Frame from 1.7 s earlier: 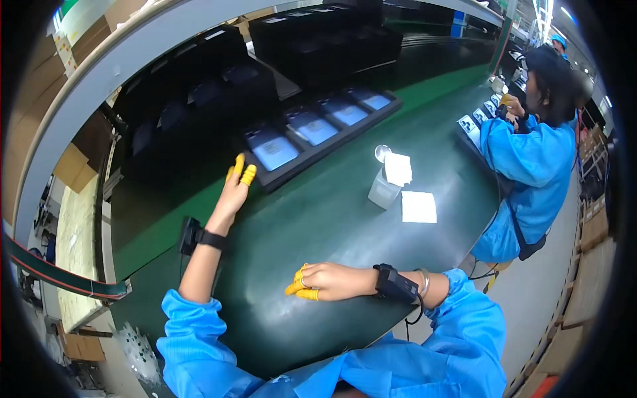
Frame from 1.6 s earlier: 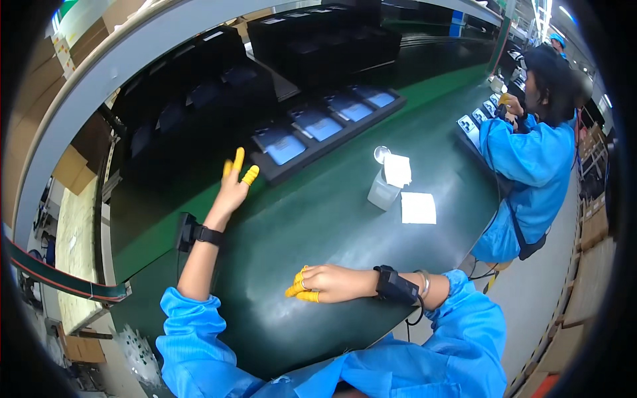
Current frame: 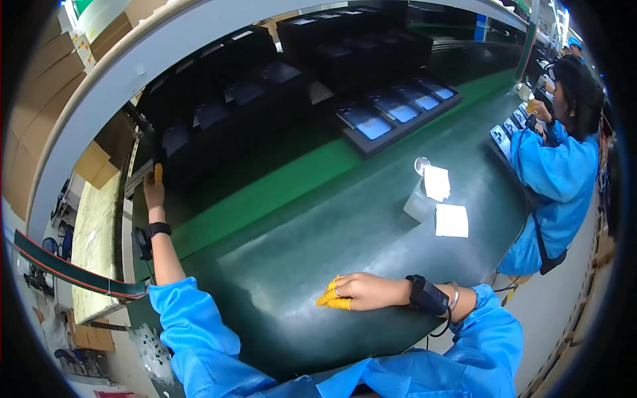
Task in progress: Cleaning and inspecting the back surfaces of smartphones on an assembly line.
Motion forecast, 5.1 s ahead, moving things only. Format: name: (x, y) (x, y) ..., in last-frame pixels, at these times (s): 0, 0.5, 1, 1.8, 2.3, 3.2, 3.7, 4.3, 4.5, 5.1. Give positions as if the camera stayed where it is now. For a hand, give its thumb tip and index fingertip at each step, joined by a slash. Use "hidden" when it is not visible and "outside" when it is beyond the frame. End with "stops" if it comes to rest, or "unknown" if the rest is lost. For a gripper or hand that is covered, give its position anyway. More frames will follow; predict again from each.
black foam tray: (229, 107) (244, 115) (236, 177) (318, 320) (320, 331) stops
light blue smartphone: (175, 137) (195, 148) (194, 216) (234, 355) (238, 366) (238, 366) (238, 366) (232, 358) (219, 334) (214, 326)
light blue smartphone: (210, 113) (231, 116) (232, 165) (294, 327) (292, 337) (291, 341) (270, 315) stops
light blue smartphone: (244, 92) (262, 90) (263, 128) (356, 299) (347, 310) (356, 313) (334, 295) stops
light blue smartphone: (281, 72) (290, 72) (285, 110) (409, 275) (402, 285) (402, 285) (402, 285) (417, 280) (419, 271) (388, 254)
left hand: (157, 172)/(153, 167) (181, 175)/(184, 174) (181, 251)/(185, 244) (214, 383)/(197, 357) (256, 335)/(257, 314) (269, 310)/(271, 295) (217, 297)/(214, 281) (206, 322)/(203, 312) (192, 300)/(186, 285) (342, 351)/(339, 340)
right hand: (333, 307)/(331, 302) (332, 304)/(326, 300) (313, 215)/(305, 193) (396, 355)/(390, 356) (354, 297)/(351, 285) (331, 283)/(330, 262) (350, 244)/(344, 223) (394, 242)/(393, 230) (398, 236)/(394, 218) (372, 329)/(348, 318)

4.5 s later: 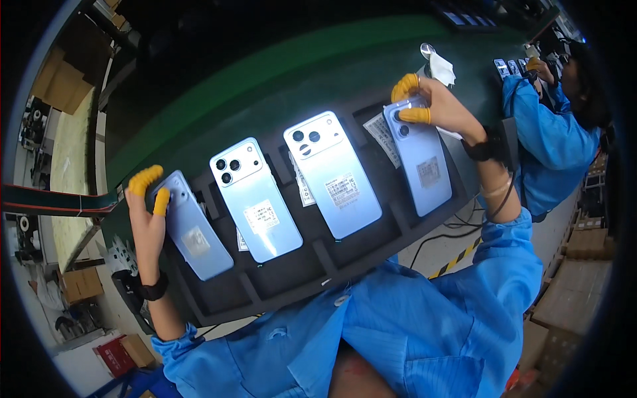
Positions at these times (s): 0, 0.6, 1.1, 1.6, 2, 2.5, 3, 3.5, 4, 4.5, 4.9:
light blue smartphone: (419, 157) (390, 131) stops
clear protective films: hidden (338, 187) (377, 80) (401, 122) (399, 123) (339, 147) (269, 179) (266, 189) (189, 105) (200, 201) (199, 199)
left hand: (163, 192)/(157, 174) (333, 243)/(330, 229) (345, 247)/(329, 234) (400, 195)/(395, 186) (402, 196)/(399, 186) (368, 223)/(373, 202) (257, 275)/(255, 260) (269, 282)/(262, 257) (267, 290)/(257, 266) (206, 283)/(196, 268) (208, 279)/(193, 266)
right hand: (397, 117)/(394, 98) (368, 216)/(341, 198) (405, 87)/(407, 73) (414, 171)/(403, 150) (413, 167)/(410, 151) (356, 0)/outside (288, 243)/(272, 228) (285, 224)/(275, 217) (170, 92)/(173, 80) (226, 266)/(205, 248) (222, 252)/(209, 244)

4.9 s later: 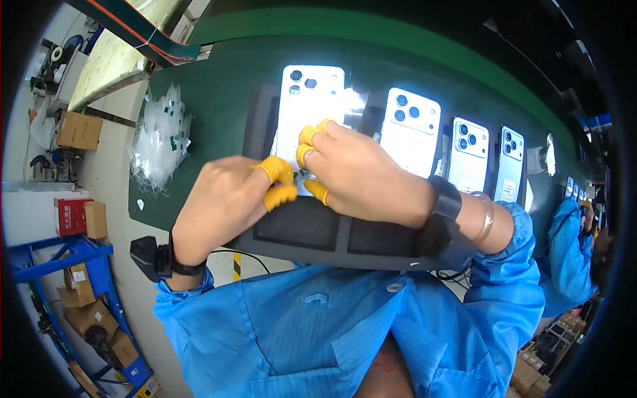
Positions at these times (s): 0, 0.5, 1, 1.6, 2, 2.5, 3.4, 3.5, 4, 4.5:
white cleaning wipe: (550, 156) (550, 156) (550, 156) (550, 156) (545, 158) (544, 150) (494, 111) (469, 116) (475, 125) (540, 201)
clear protective films: (336, 111) (436, 3) (109, 97) hidden hidden hidden hidden hidden hidden hidden
left hand: (281, 201)/(277, 178) (290, 217)/(289, 173) (123, 132)/(107, 120) (104, 131)/(110, 112) (226, 83)/(239, 66) (366, 152)/(371, 131) (428, 234)/(446, 219) (425, 234)/(442, 224) (418, 236)/(435, 228) (419, 231)/(438, 225)
right hand: (320, 180)/(313, 164) outside (466, 231)/(459, 112) (592, 182)/(597, 159) (536, 168)/(547, 151) (539, 160)/(543, 150) (498, 119)/(497, 110) (476, 124)/(477, 115) (477, 150)/(479, 144) (547, 214)/(543, 196)

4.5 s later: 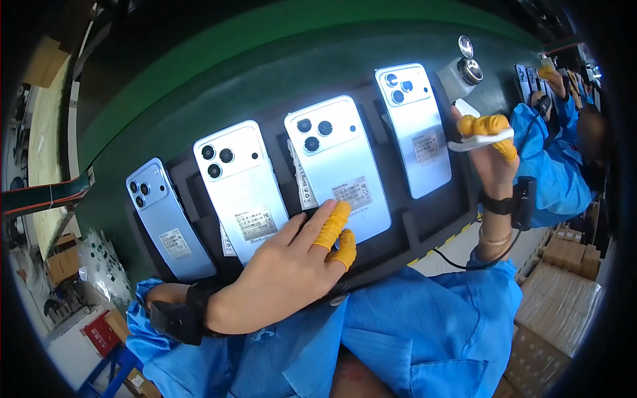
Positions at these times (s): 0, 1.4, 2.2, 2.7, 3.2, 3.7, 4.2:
white cleaning wipe: (480, 141) (472, 69) (356, 102) (364, 101) (407, 107) (419, 86) (432, 96)
left hand: (321, 254)/(340, 239) (367, 237)/(367, 224) (380, 241)/(370, 231) (380, 239)/(370, 230) (378, 241)/(368, 231) (379, 237)/(373, 223) (374, 235)/(375, 219)
right hand: (500, 146)/(486, 125) (469, 79)/(473, 65) (387, 121)/(396, 118) (393, 122)/(394, 114) (415, 119)/(412, 113) (419, 96)/(418, 91) (428, 108)/(425, 98)

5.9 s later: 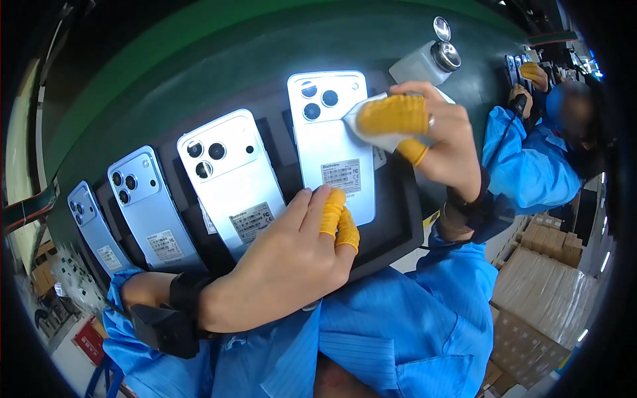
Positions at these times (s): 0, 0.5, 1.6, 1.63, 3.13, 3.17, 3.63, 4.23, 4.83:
white cleaning wipe: (370, 123) (348, 133) (361, 60) (358, 59) (325, 104) (333, 104) (336, 124) (347, 118) (371, 74)
left hand: (327, 247)/(326, 232) (327, 249)/(330, 229) (338, 245)/(335, 229) (337, 246)/(334, 230) (352, 236)/(346, 216) (354, 233)/(349, 213) (336, 247)/(338, 226) (333, 248)/(335, 227) (328, 245)/(334, 223)
right hand: (391, 126)/(380, 111) (369, 137)/(370, 139) (374, 68)/(364, 51) (371, 67)/(362, 50) (331, 109)/(330, 101) (335, 114)/(336, 105) (348, 120)/(345, 113) (369, 125)/(360, 116) (384, 89)/(376, 74)

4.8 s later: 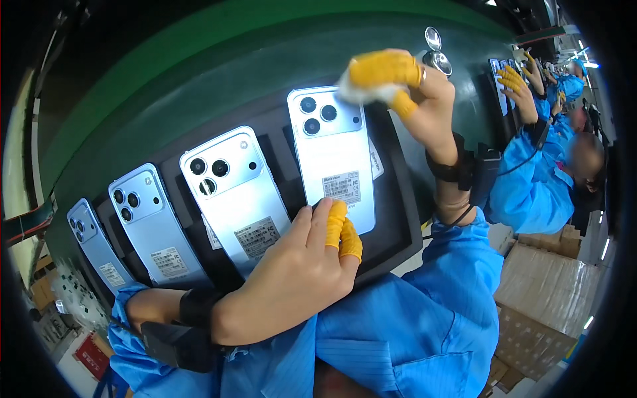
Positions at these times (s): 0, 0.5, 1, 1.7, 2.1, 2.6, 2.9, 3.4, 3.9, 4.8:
white cleaning wipe: (364, 88) (354, 87) (347, 146) (387, 153) (216, 126) (237, 119) (269, 201) (263, 208) (282, 119) (252, 136)
left hand: (330, 255)/(334, 234) (328, 251)/(335, 232) (331, 251)/(332, 230) (324, 255)/(334, 233) (272, 307)/(273, 285) (258, 304)/(260, 286) (260, 303)/(263, 284) (259, 301)/(260, 287) (261, 300)/(259, 286) (282, 316)/(266, 294)
right hand: (377, 102)/(369, 88) (374, 104)/(363, 90) (369, 155)/(362, 147) (396, 159)/(385, 145) (250, 131)/(227, 125) (270, 132)/(254, 125) (294, 204)/(293, 201) (296, 201)/(281, 204) (310, 119)/(296, 114) (280, 151)/(261, 133)

